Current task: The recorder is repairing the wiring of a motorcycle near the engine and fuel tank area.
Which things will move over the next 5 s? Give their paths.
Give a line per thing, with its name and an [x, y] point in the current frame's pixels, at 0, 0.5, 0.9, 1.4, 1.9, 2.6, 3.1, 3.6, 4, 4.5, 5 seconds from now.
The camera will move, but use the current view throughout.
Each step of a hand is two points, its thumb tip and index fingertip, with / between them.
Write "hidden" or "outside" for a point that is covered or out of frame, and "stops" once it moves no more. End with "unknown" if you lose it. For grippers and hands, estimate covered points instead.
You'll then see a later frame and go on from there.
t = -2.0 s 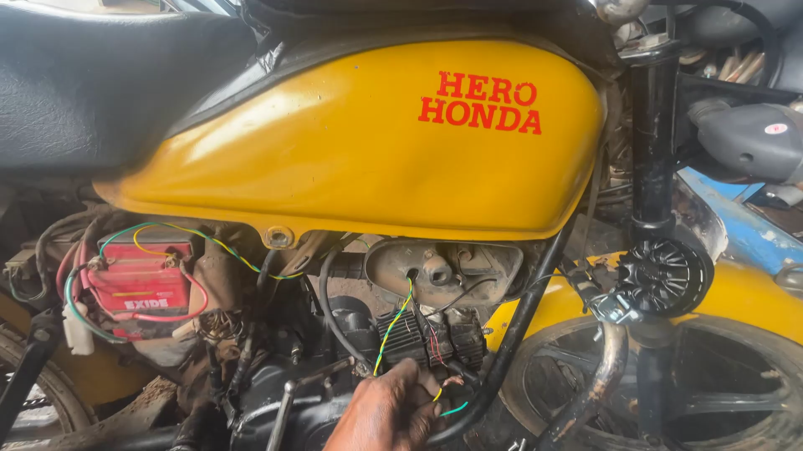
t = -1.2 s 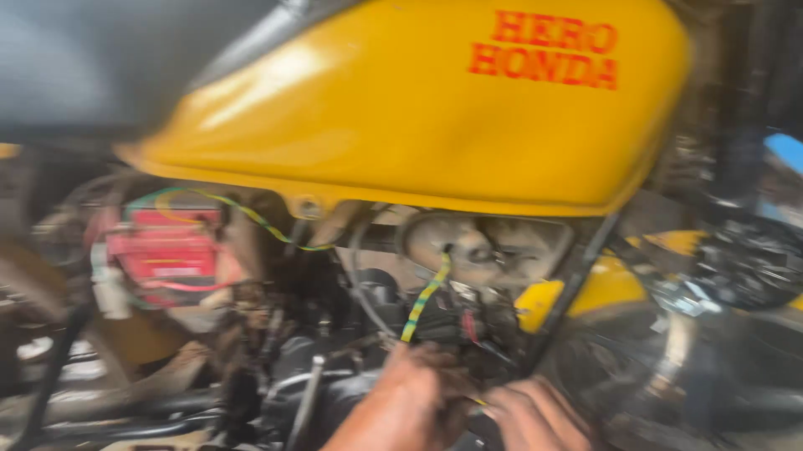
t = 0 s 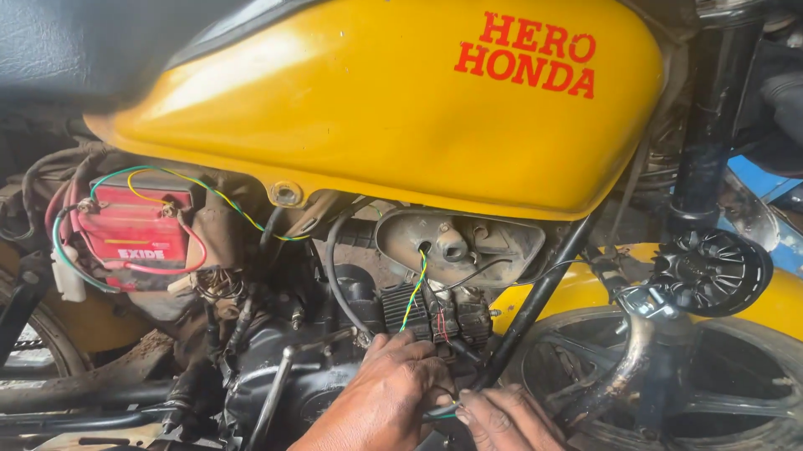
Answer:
thin red and black wire: [440, 323] [440, 323] [440, 323] [440, 323] [440, 323] [440, 323] [448, 313] [452, 310] [446, 307] [443, 312] [446, 316]
left hand: [424, 419]/[444, 389] [430, 415]/[442, 393] [427, 422]/[446, 388] [434, 427]/[440, 389] [426, 410]/[440, 391] [430, 413]/[442, 385] [434, 353]/[434, 345] [422, 351]/[427, 337] [427, 354]/[431, 342] [425, 361]/[435, 348] [427, 365]/[442, 353]
right hand: [465, 408]/[468, 393] [494, 395]/[476, 412] [466, 407]/[475, 393] [514, 402]/[486, 390] [472, 404]/[468, 406] [467, 391]/[467, 389] [448, 356]/[451, 343] [448, 358]/[452, 350] [447, 366]/[450, 360] [450, 372]/[451, 367] [468, 368]/[462, 356]

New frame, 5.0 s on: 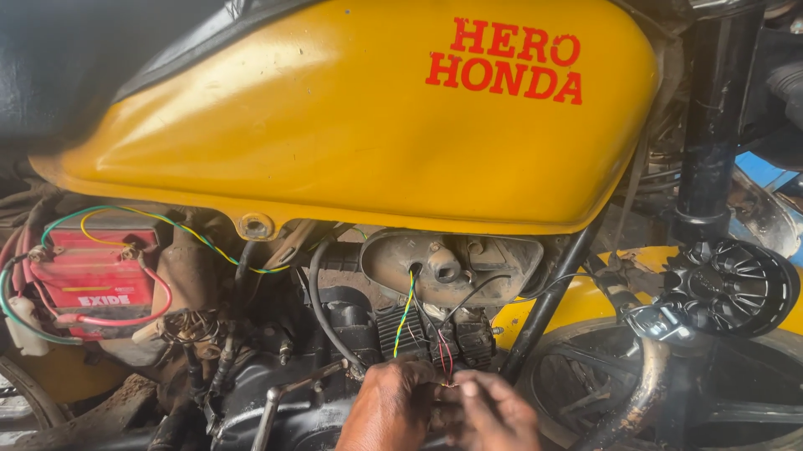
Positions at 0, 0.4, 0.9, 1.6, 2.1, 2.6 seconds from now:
right hand: [470, 390]/[463, 377] [474, 404]/[460, 371] [460, 393]/[456, 377] [450, 404]/[451, 379] [453, 391]/[450, 391] [438, 412]/[434, 406]

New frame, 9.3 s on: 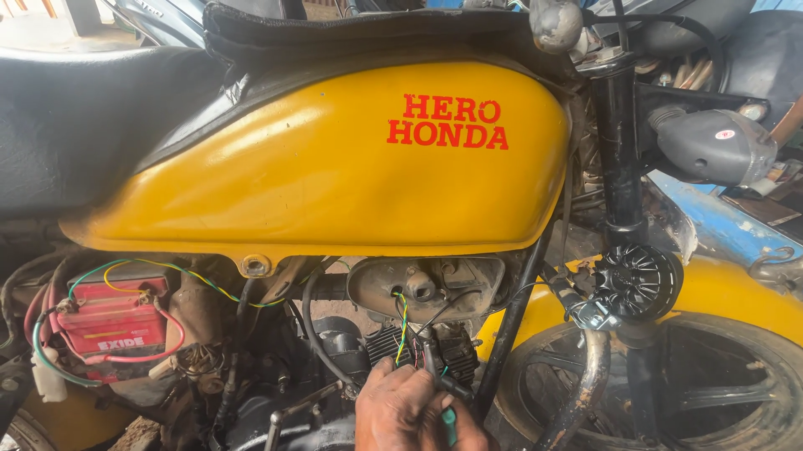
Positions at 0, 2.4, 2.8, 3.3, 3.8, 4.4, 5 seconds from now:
twisted green and yellow wire: [403, 340] [402, 327] [398, 317] [400, 324] stops
left hand: [448, 406]/[429, 399] [443, 380]/[433, 373] [405, 350]/[406, 350] [390, 351]/[395, 350] [407, 368]/[409, 374] [431, 405]/[430, 384] [427, 413]/[425, 392]

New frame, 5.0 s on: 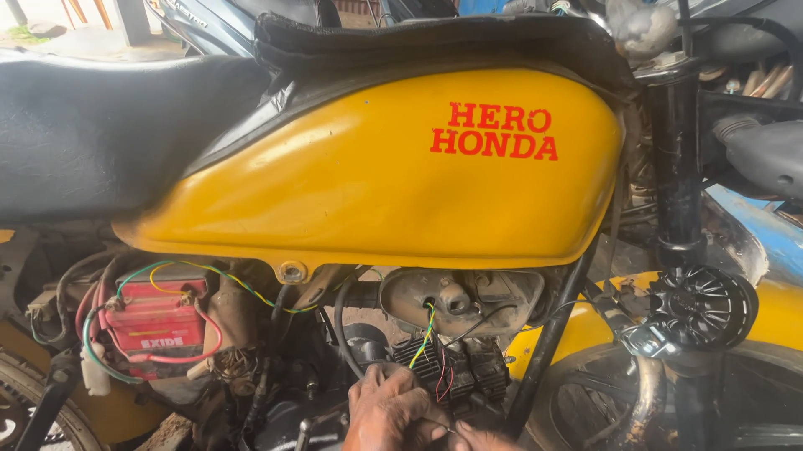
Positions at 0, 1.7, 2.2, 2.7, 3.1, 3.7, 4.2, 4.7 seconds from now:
twisted green and yellow wire: [424, 345] hidden [410, 328] [430, 354] [425, 342] [427, 345] [424, 354] [419, 353]

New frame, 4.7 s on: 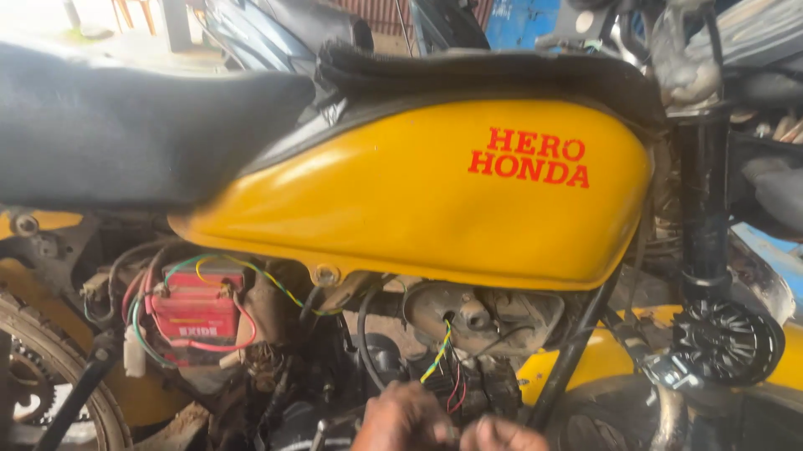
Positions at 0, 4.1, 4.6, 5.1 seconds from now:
right hand: [484, 421]/[476, 428] [537, 309]/[526, 302] [517, 308]/[507, 299] [528, 319]/[517, 309]

